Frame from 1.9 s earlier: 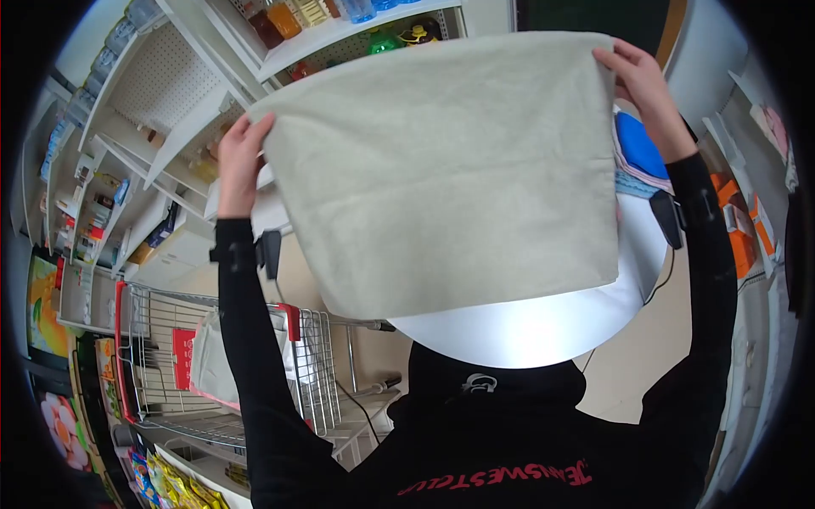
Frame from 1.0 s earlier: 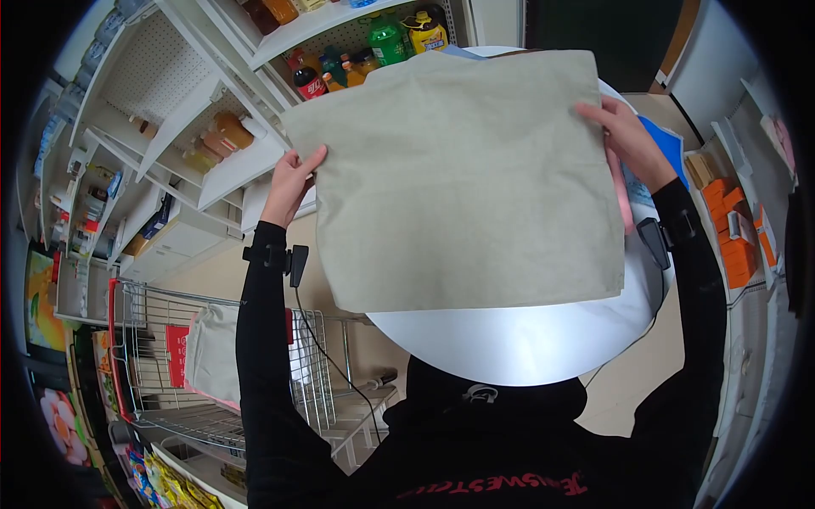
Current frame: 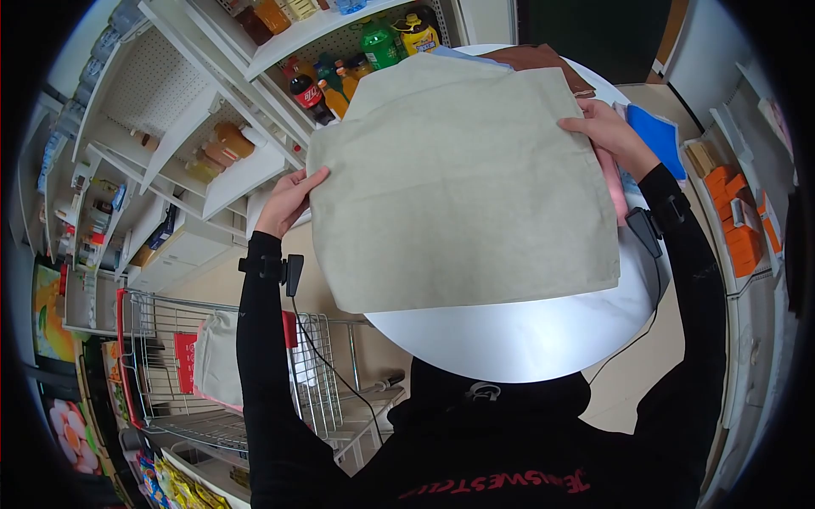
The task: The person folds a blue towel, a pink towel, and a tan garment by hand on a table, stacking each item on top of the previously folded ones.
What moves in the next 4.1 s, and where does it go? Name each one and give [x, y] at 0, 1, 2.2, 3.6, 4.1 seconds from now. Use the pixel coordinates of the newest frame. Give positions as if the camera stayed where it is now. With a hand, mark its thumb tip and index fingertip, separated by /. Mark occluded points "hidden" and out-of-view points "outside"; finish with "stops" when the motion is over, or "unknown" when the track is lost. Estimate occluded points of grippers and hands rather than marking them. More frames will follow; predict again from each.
tan fabric garment: [458, 197] [455, 202] [464, 197] [532, 203] [535, 196]
left hand: [326, 168]/[328, 168] [311, 204]/[313, 204] [314, 230]/[324, 233] [539, 300]/[566, 255] [518, 326]/[551, 299]
right hand: [559, 124]/[555, 108] [566, 143]/[570, 115] [570, 141]/[573, 116] [562, 146]/[555, 154] [572, 146]/[561, 149]

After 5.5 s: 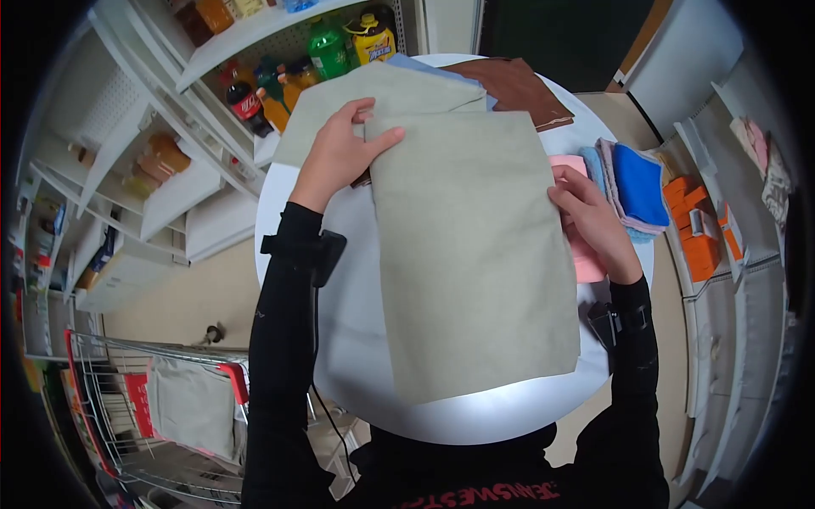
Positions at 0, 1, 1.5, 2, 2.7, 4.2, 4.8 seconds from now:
tan fabric garment: [471, 248] [429, 224] [427, 225] [412, 234] [424, 233] [415, 333] [405, 326]
left hand: [392, 127]/[369, 108] [363, 149]/[323, 108] [358, 159]/[325, 115] [396, 179]/[386, 118] [337, 340]/[333, 300] [331, 443]/[321, 418] [369, 431]/[399, 410]
right hand: [552, 189]/[542, 176] [514, 247]/[511, 175] [512, 232]/[509, 214] [503, 284]/[465, 236] [536, 348]/[478, 299] [524, 368]/[470, 366] [524, 363]/[485, 369]

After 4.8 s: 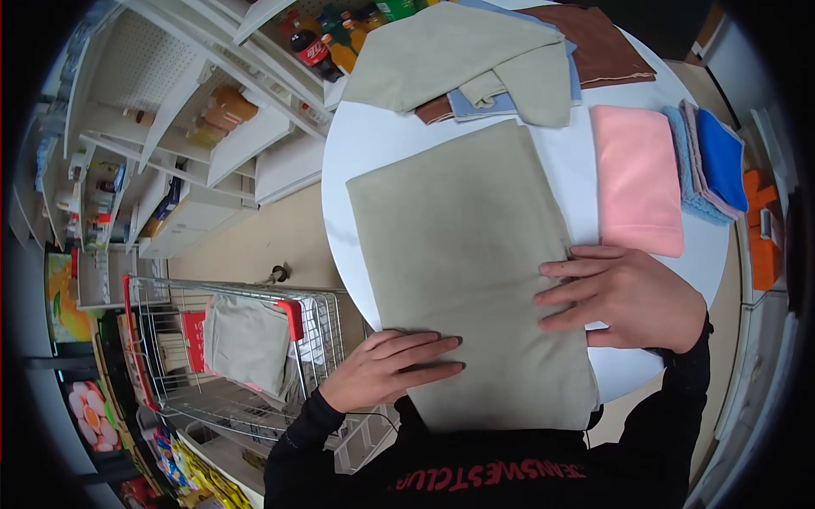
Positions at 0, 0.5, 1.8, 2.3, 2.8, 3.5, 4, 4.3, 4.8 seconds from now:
tan fabric garment: [471, 274] [469, 235] [474, 208] [476, 208] [505, 240] [494, 292] [490, 307] [491, 301] [489, 309]
left hand: [416, 382]/[452, 364] [407, 305]/[409, 301] [458, 310]/[461, 233] [420, 321]/[434, 294] [421, 310]/[437, 291] [432, 358]/[439, 334] [431, 373]/[444, 350] [428, 322]/[427, 291] [421, 355]/[464, 324]
right hand: [588, 333]/[547, 332] [570, 245]/[570, 240] [553, 296]/[527, 226] [536, 321]/[507, 248] [524, 319]/[480, 283] [529, 389]/[487, 365] [548, 443]/[477, 380] [561, 420]/[494, 316] [562, 362]/[518, 357]

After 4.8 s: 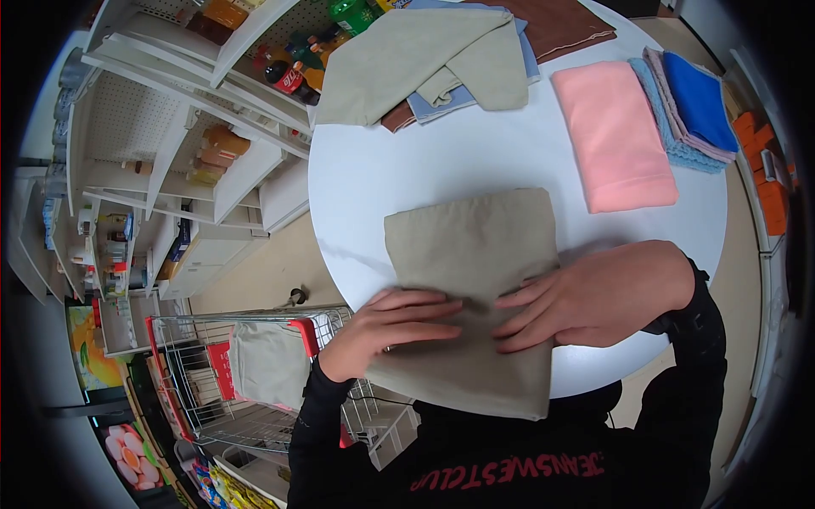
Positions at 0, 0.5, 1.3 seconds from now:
tan fabric garment: [471, 299] [479, 300] [474, 251]
left hand: [417, 352]/[450, 317] [415, 338]/[452, 322] [419, 282]/[421, 284]
right hand: [552, 343]/[505, 343] [559, 335]/[508, 335] [536, 245]/[545, 231]

